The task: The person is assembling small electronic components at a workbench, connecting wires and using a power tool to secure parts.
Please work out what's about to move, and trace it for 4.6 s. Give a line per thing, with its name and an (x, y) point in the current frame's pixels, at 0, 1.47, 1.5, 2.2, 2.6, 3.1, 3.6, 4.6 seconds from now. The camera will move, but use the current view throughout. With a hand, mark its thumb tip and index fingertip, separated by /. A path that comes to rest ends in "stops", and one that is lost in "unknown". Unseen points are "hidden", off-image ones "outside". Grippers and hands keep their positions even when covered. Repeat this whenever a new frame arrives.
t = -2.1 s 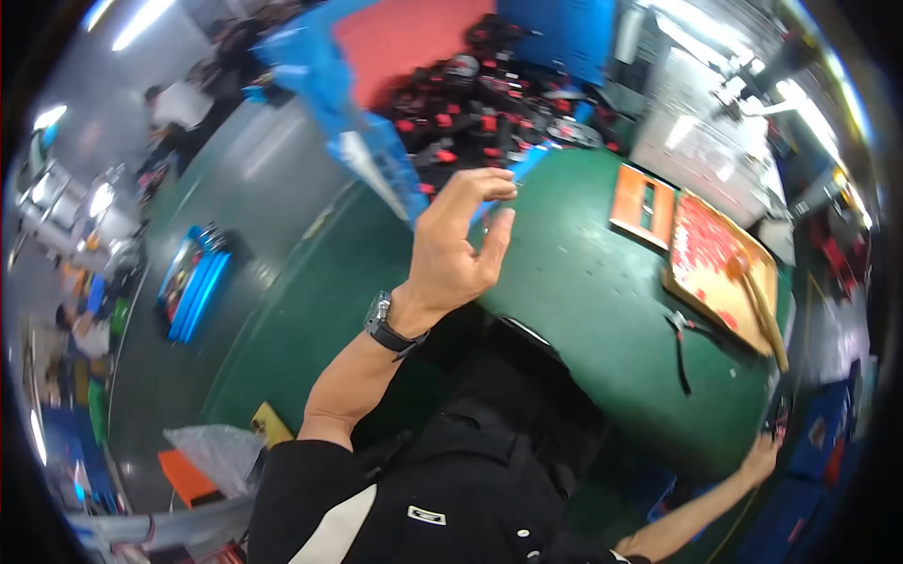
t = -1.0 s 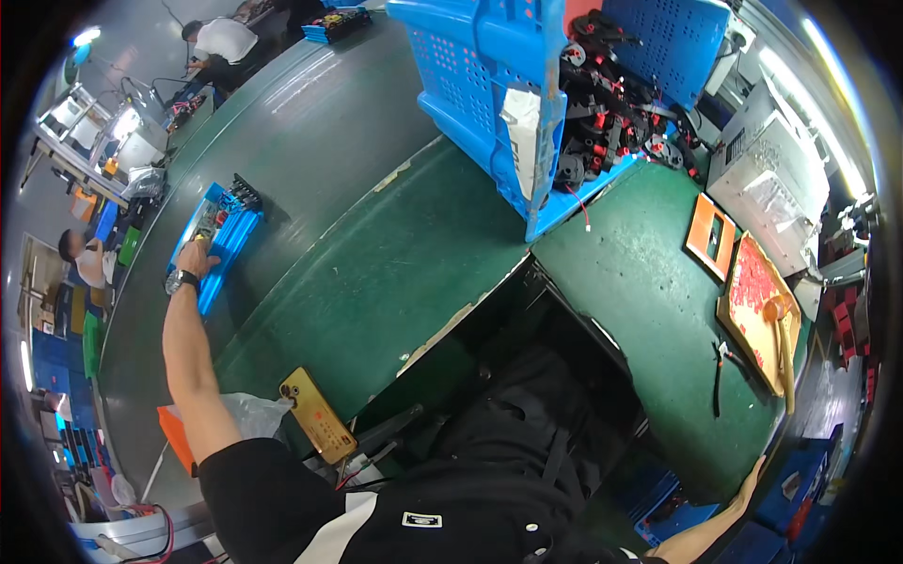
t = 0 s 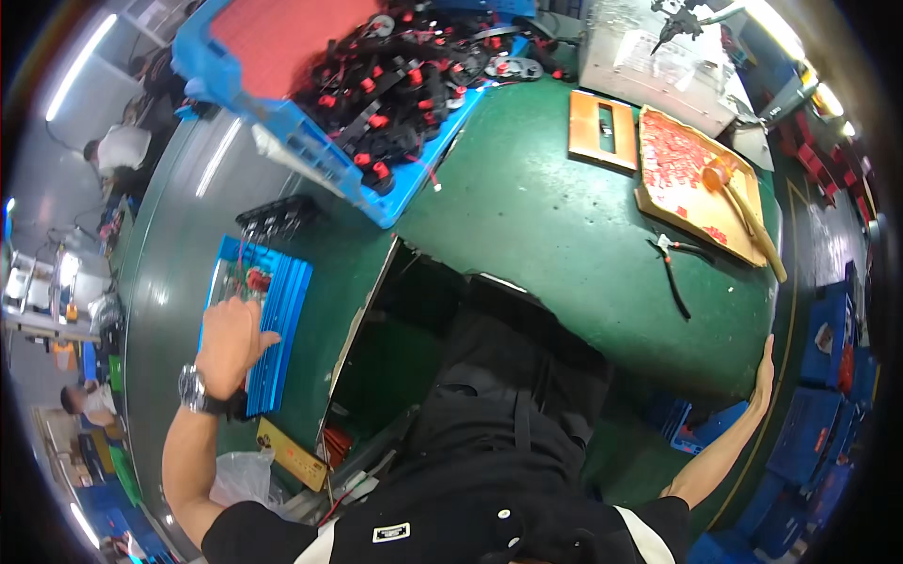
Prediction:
black and red electric screwdriver: (680, 17) (680, 17) (680, 17) hidden hidden hidden hidden (698, 5)
black oval plastic housing: hidden (375, 127) (384, 123) (570, 219) (578, 220) (598, 232) (603, 257) (593, 269)
small red plastic clip: hidden hidden hidden (676, 214) (677, 210) (638, 241) (608, 249) (605, 261)
left hand: (275, 333)/(255, 320) (401, 139)/(398, 133) (403, 139)/(399, 132) (522, 238)/(545, 196) (577, 238)/(564, 197) (617, 257)/(594, 238) (608, 280)/(608, 254) (601, 263)/(605, 273)
right hand: (773, 336)/(755, 341) (767, 339)/(753, 347) (767, 340)/(758, 347) (679, 218)/(679, 210) (680, 220)/(690, 218) (646, 247)/(640, 237) (612, 256)/(614, 251) unknown

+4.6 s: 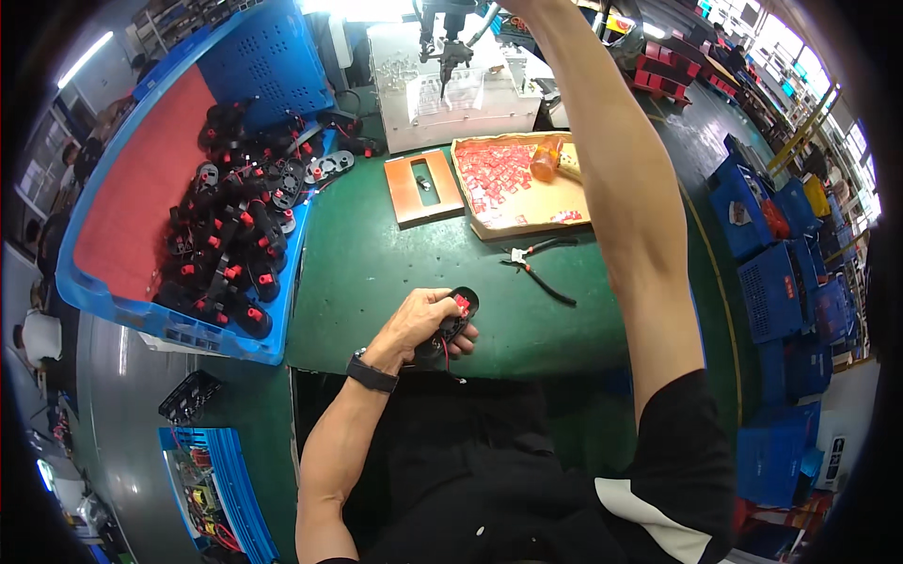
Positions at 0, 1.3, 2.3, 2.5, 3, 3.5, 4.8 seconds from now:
black and red electric screwdriver: (451, 20) (479, 165) (423, 38) (423, 38) hidden hidden hidden
black oval plastic housing: (450, 317) (437, 325) (651, 284) (706, 298) hidden hidden hidden
black oval plastic housing: hidden hidden hidden (243, 283) (270, 280) (272, 281) (416, 291)
small red plastic clip: (461, 302) (450, 310) (665, 290) (713, 309) hidden hidden hidden
small red plastic clip: hidden hidden hidden hidden hidden (562, 195) (481, 288)
left hand: (458, 306)/(468, 311) (448, 308)/(451, 308) (380, 307)/(369, 258) (260, 310)/(243, 277) (280, 309)/(280, 298) (298, 309)/(290, 279) (425, 289)/(427, 268)
right hand: outside (431, 211)/(445, 180) (672, 288)/(659, 287) (717, 308)/(707, 307) (568, 208)/(562, 197) (560, 201)/(565, 197) (481, 288)/(484, 286)

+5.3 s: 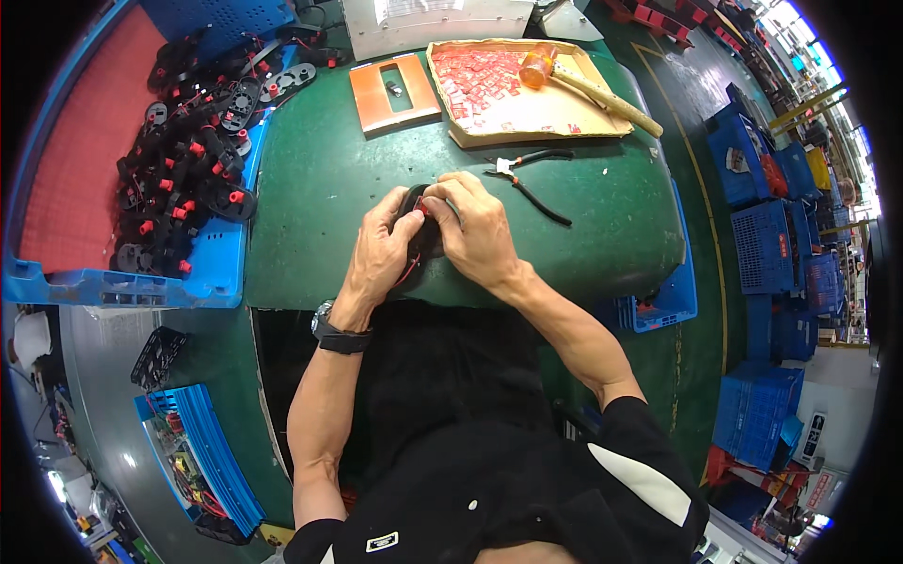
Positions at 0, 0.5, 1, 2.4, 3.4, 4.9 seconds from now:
black and red electric screwdriver: hidden hidden hidden (499, 75) (585, 9) hidden
black oval plastic housing: (418, 230) (421, 234) (420, 240) (415, 246) (442, 234) hidden
small red plastic clip: (422, 206) (422, 215) (432, 220) (434, 228) (450, 223) hidden
left hand: (420, 216)/(430, 202) (420, 220)/(430, 219) (423, 221)/(438, 225) (428, 225)/(436, 231) (455, 227)/(447, 221) (383, 199)/(387, 162)
right hand: (430, 202)/(432, 194) (433, 212)/(435, 207) (500, 5)/outside (426, 70)/(450, 38) (479, 159)/(494, 101) (491, 95)/(494, 93)

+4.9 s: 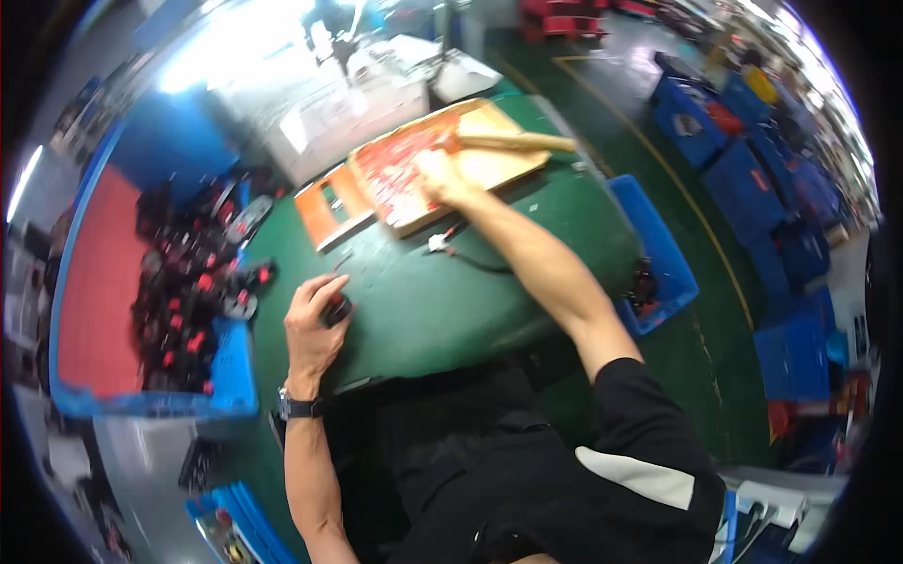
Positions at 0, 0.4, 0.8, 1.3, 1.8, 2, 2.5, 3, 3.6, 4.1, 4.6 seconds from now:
black and red electric screwdriver: hidden hidden hidden hidden hidden hidden (270, 55) (346, 170) (345, 194) (341, 201) (293, 163)
black oval plastic housing: (333, 307) (351, 277) (393, 310) (392, 317) (394, 329) (396, 326) (411, 325) (383, 335) (385, 339) (387, 344) (406, 321)
small red plastic clip: hidden (419, 225) (401, 292) (393, 303) (395, 309) (400, 311) (418, 311) (394, 317) (399, 318) (399, 325) hidden
left hand: (347, 303)/(340, 273) (367, 273)/(358, 266) (409, 314)/(411, 296) (402, 312)/(408, 305) (390, 309)/(405, 308) (394, 311)/(408, 315) (402, 313)/(413, 321) (388, 315)/(406, 318) (391, 316)/(411, 319) (398, 326)/(408, 324) (419, 320)/(408, 307)
right hand: (420, 177)/(423, 174) (425, 228)/(427, 228) (409, 290)/(413, 283) (403, 302)/(403, 298) (400, 302)/(405, 300) (388, 277)/(392, 273) (196, 4)/outside (317, 175)/(322, 156) (297, 224)/(311, 190) (306, 237)/(316, 214) (413, 288)/(408, 269)

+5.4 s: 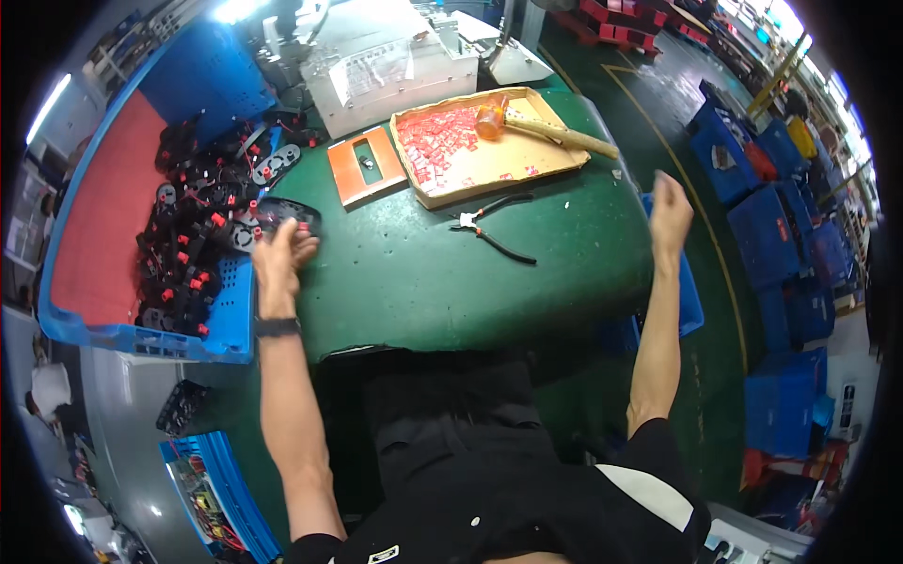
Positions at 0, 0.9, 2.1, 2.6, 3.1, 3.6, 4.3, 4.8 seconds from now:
black and red electric screwdriver: (286, 20) (286, 20) (286, 20) (286, 20) (286, 20) (388, 52) (421, 149) (414, 151)
black oval plastic housing: (288, 219) (398, 253) (395, 287) (399, 295) (414, 302) (404, 301) (395, 305) (395, 311)
left hand: (302, 215)/(307, 224) (404, 260)/(382, 235) (420, 283)/(425, 277) (411, 280)/(422, 274) (429, 287)/(441, 292) (421, 283)/(434, 289) (408, 283)/(425, 293) (411, 276)/(427, 289)
right hand: (667, 185)/(665, 179) (457, 196)/(451, 192) (419, 275)/(413, 268) (420, 281)/(407, 268) outside outside (368, 177)/(394, 143) (366, 199)/(370, 162)

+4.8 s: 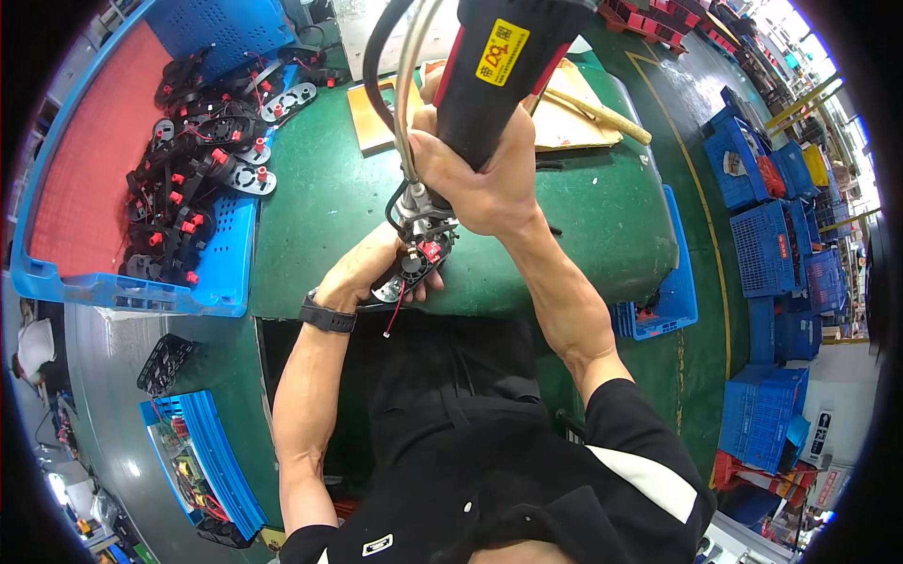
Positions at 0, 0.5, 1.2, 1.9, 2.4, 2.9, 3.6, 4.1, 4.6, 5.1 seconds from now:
black and red electric screwdriver: (480, 92) (573, 10) outside stops
black oval plastic housing: (411, 271) (419, 271) (685, 317) hidden hidden hidden hidden hidden hidden hidden
black oval plastic housing: hidden hidden hidden hidden hidden (234, 162) (278, 174) (389, 245) (417, 260) (412, 242)
bunch of black oval housings: hidden hidden hidden (235, 144) (235, 144) (261, 143) (351, 140) stops
small red plastic clip: (430, 251) (434, 255) (690, 308) hidden hidden hidden hidden hidden hidden hidden
left hand: (422, 234)/(436, 249) (414, 256)/(434, 251) (469, 235)/(471, 232) (466, 239)/(470, 236) (268, 171)/(218, 139) (244, 166)/(219, 153) (264, 182)/(289, 170) (367, 203)/(392, 195) (422, 242)/(439, 221) (424, 228)/(428, 209)
right hand: (401, 140)/(412, 100) (566, 8)/outside (689, 306)/(681, 303) (546, 241)/(557, 225) (552, 234)/(559, 221) (552, 234)/(559, 223) (551, 235)/(558, 222) (426, 253)/(425, 211) (471, 121)/(468, 114) (466, 117)/(477, 119)

